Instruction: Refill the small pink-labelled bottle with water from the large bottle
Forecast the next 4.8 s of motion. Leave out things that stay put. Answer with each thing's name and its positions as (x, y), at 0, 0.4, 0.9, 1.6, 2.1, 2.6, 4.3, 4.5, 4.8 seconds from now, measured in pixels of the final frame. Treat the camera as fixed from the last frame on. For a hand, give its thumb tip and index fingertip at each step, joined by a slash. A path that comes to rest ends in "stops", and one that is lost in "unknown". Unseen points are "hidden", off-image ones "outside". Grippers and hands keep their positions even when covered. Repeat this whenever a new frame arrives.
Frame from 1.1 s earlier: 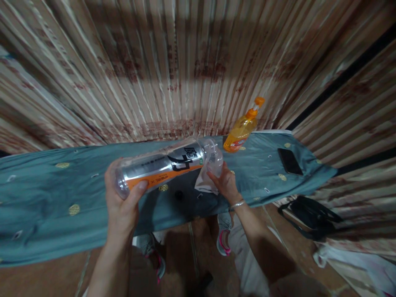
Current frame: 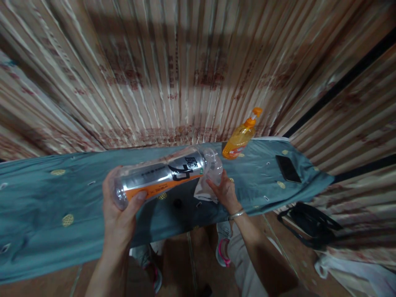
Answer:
left hand: (144, 189)/(119, 168) (145, 189)/(121, 168) (146, 189)/(122, 168) (149, 189)/(124, 167) (149, 190)/(127, 168) stops

